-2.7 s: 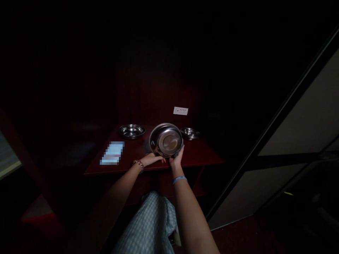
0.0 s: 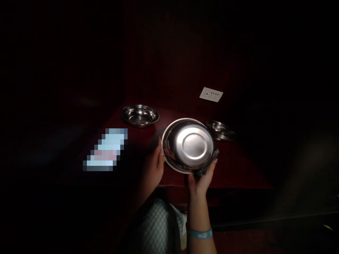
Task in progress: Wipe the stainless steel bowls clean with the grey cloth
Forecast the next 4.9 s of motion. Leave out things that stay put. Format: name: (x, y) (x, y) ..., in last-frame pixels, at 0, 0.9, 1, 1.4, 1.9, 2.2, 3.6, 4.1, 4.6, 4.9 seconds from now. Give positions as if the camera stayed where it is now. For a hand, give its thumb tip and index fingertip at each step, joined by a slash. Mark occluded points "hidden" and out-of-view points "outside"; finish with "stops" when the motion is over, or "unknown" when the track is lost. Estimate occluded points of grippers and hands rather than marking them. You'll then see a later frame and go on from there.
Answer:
deep stainless steel bowl: (188, 145) (176, 146) (176, 144) (177, 140) (174, 142) (174, 144) (179, 139) (181, 140) (179, 142) (184, 136)
grey cloth: (209, 164) (196, 154) (194, 152) (194, 149) (193, 151) (194, 151) (198, 148) stops
left hand: (165, 149)/(166, 140) (153, 138)/(156, 144) (152, 138)/(156, 144) (161, 139)/(167, 147) unknown
right hand: (214, 157)/(204, 147) (204, 147)/(192, 141) (202, 146)/(191, 140) (201, 146)/(192, 138) (200, 144)/(190, 138) (201, 144)/(190, 139) (204, 146)/(195, 138) stops

